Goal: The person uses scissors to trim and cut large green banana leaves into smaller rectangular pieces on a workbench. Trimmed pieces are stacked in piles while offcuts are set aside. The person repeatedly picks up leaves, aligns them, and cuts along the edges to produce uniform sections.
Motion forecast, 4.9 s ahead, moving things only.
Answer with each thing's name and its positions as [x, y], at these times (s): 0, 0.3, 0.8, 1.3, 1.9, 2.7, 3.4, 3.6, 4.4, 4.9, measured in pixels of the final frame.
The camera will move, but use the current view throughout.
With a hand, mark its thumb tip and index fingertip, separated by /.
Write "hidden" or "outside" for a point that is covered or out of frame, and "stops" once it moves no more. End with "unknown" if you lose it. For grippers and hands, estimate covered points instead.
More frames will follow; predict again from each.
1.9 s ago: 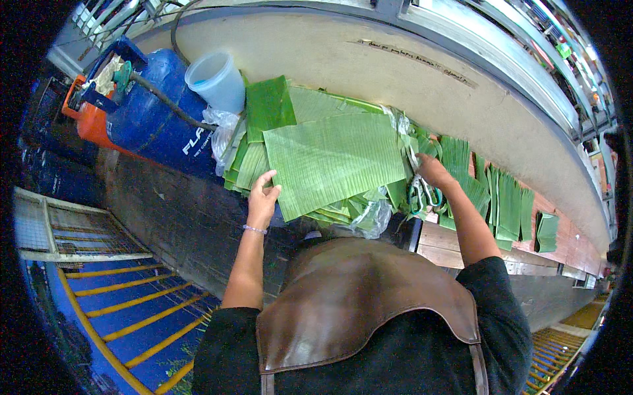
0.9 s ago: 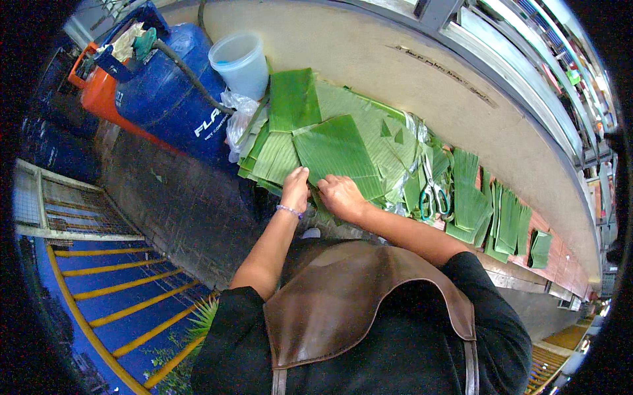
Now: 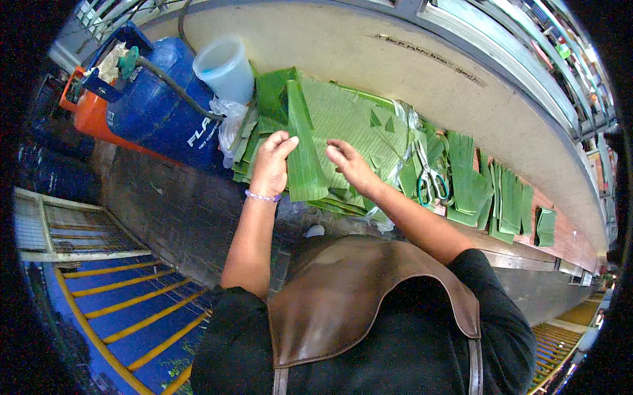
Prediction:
large green banana leaf sheet: [304, 146] [338, 153] [352, 156] [351, 155] [365, 156] [393, 171] [390, 164] [392, 166] [399, 174] [404, 184]
teal-handled scissors: [427, 173] [427, 173] [427, 173] [427, 173] [427, 173] [427, 174] [455, 174] [456, 174] [459, 183] [458, 183]
left hand: [294, 140]/[292, 140] [333, 151]/[339, 146] [334, 154]/[328, 153] [335, 152]/[331, 146] [357, 151]/[366, 139] [383, 168]/[388, 149] [378, 160]/[388, 143] [382, 163]/[393, 148] [388, 171]/[401, 156] [396, 180]/[407, 164]
right hand: [327, 148]/[327, 142] [353, 141]/[333, 146] [351, 156]/[346, 152] [349, 154]/[349, 150] [377, 155]/[375, 156] [421, 185]/[428, 170] [457, 200]/[442, 164] [455, 199]/[442, 165] [458, 203]/[447, 180] [457, 204]/[447, 182]

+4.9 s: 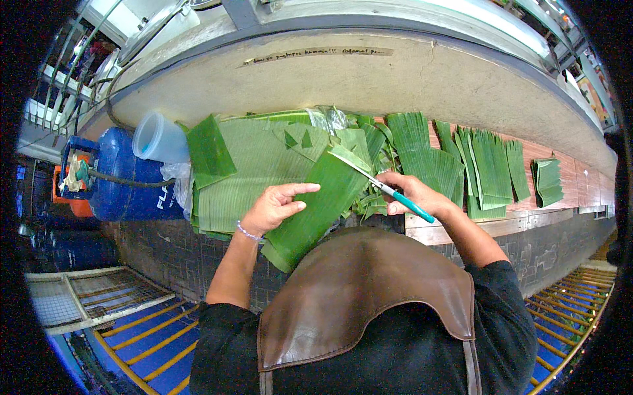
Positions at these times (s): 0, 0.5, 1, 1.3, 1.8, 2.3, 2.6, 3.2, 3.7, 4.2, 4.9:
large green banana leaf sheet: [316, 208] [317, 206] [315, 208] [312, 177] [321, 156] [288, 154] [262, 139] [301, 124] [302, 120] [296, 121] [282, 113]
teal-handled scissors: [384, 188] [381, 185] [377, 185] [375, 176] [356, 149] [338, 154] [350, 212] [349, 202] [352, 202] [353, 205] [348, 192]
left hand: [306, 207]/[316, 186] [305, 207]/[319, 187] [307, 210]/[321, 189] [291, 186]/[296, 163] [295, 164]/[311, 150] [283, 159]/[276, 131] [259, 145]/[250, 122] [304, 140]/[293, 109] [307, 142]/[295, 110] [303, 138]/[288, 107] [297, 133]/[269, 102]
right hand: [385, 214]/[377, 186] [381, 210]/[374, 184] [374, 210]/[369, 183] [384, 189]/[368, 182] [341, 170]/[322, 145] [341, 160]/[326, 153] [362, 242]/[343, 203] [354, 231]/[343, 190] [355, 232]/[348, 193] [354, 233]/[353, 197] [344, 219]/[341, 184]

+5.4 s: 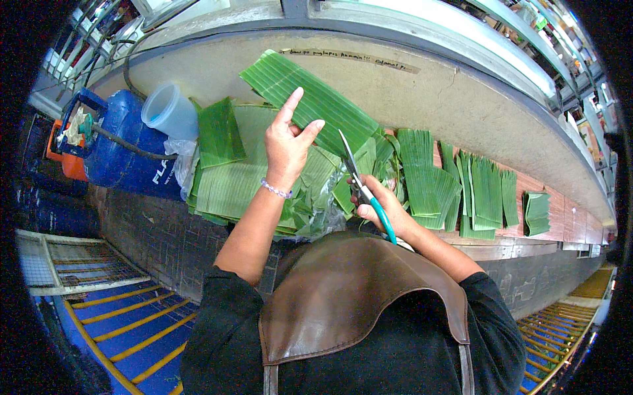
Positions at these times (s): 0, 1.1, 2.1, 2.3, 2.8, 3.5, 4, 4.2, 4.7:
large green banana leaf sheet: [311, 104] [310, 105] [327, 124] [312, 108] [310, 111] [311, 110] [301, 114] [307, 118] [320, 126]
teal-handled scissors: [364, 188] [369, 203] [377, 205] [372, 203] [370, 189] [370, 185] [379, 205] stops
left hand: [321, 127]/[301, 93] [318, 124]/[297, 91] [330, 148]/[324, 109] [319, 137]/[307, 100] [319, 133]/[303, 99] [320, 132]/[302, 98] [306, 136]/[294, 101] [308, 142]/[302, 105] [318, 148]/[319, 110]
right hand: [356, 212]/[353, 182] [366, 231]/[363, 202] [374, 234]/[372, 204] [370, 234]/[368, 202] [363, 210]/[359, 181] [358, 204]/[360, 186] [383, 232]/[373, 201] [390, 227]/[376, 198] [380, 224]/[371, 197]

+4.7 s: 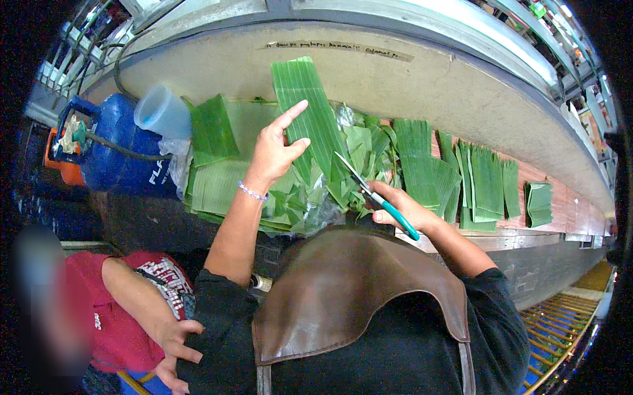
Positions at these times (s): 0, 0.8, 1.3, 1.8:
large green banana leaf sheet: [309, 120] [307, 121] [294, 124] [292, 128]
teal-handled scissors: [374, 196] [374, 196] [377, 203] [376, 168]
left hand: [308, 143]/[307, 103] [302, 150]/[301, 110] [293, 146]/[286, 110] [295, 148]/[280, 114]
right hand: [373, 220]/[365, 191] [368, 220]/[366, 196] [376, 227]/[377, 200] [372, 177]/[384, 163]

